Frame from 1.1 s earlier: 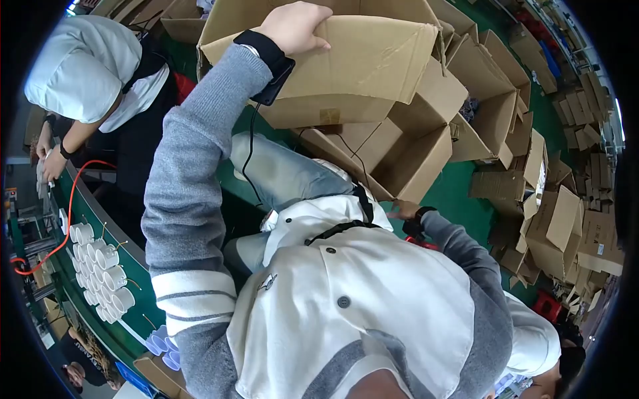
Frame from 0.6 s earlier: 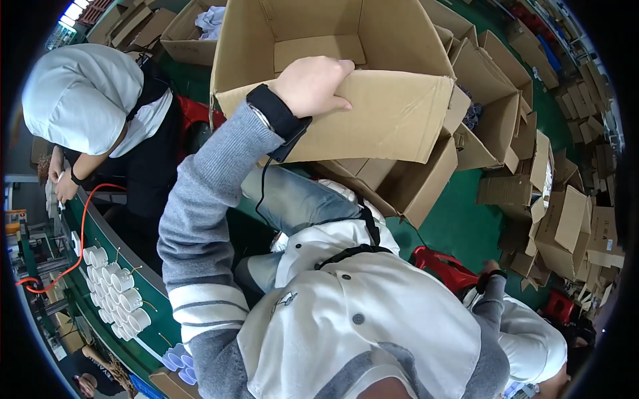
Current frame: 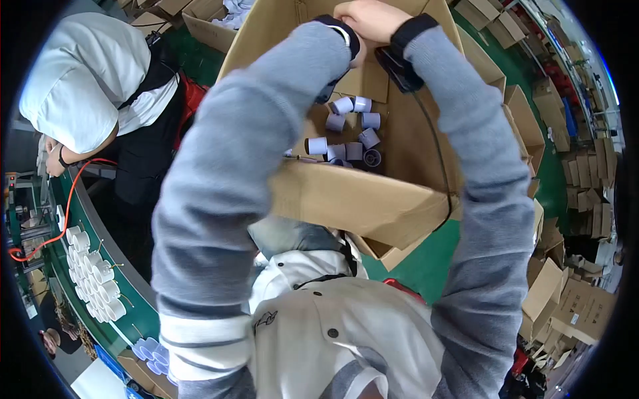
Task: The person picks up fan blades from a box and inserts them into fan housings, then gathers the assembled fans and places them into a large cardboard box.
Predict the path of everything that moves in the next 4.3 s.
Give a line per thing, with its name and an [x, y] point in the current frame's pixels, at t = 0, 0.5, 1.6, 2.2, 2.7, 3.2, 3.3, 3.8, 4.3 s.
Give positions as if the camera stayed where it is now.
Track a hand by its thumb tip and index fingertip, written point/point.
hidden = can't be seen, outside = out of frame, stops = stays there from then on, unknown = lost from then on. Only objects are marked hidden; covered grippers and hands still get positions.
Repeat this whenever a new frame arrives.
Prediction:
bunch of three purple fan housings: hidden hidden [341, 126] [329, 130] [329, 134] [332, 126] [331, 126] [329, 130] [326, 107]
pair of purple fan housings: hidden hidden [361, 141] [355, 130] [356, 137] [358, 126] [359, 126] [356, 124] [346, 125]
left hand: [364, 79]/[354, 72] [357, 118]/[363, 108] [336, 129]/[337, 128] [335, 136]/[333, 138] [330, 131]/[329, 134] [332, 130]/[332, 130] [331, 130]/[332, 130] [327, 131]/[329, 131] [339, 110]/[336, 110]
right hand: [369, 32]/[364, 30] [377, 125]/[391, 121] [359, 145]/[362, 131] [362, 125]/[370, 124] [361, 148]/[362, 145] [361, 131]/[363, 121] [362, 133]/[363, 121] [360, 136]/[359, 122] [348, 125]/[346, 117]

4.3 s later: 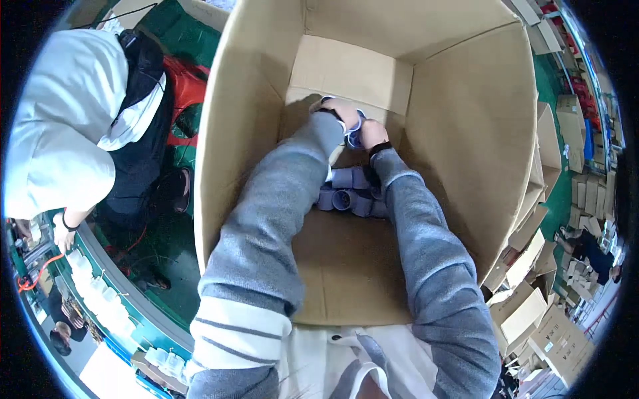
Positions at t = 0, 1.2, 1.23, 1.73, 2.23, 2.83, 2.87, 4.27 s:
bunch of three purple fan housings: [334, 115] [233, 395] [233, 395] [210, 398] outside outside outside [227, 394]
pair of purple fan housings: [356, 130] [156, 336] [155, 332] [164, 352] stops
small shallow cardboard box: hidden outside outside outside [161, 382] [132, 379] [131, 378] [144, 361]
left hand: [350, 122]/[346, 118] [240, 394]/[234, 394] [241, 395]/[235, 395] [221, 398]/outside outside outside outside [229, 395]/[217, 390]
right hand: [358, 131]/[357, 120] [156, 334]/[148, 330] [156, 331]/[148, 327] [155, 354]/[148, 350] [159, 360]/[154, 354] [123, 350]/[121, 346] [120, 348]/[119, 344] [133, 338]/[134, 335]

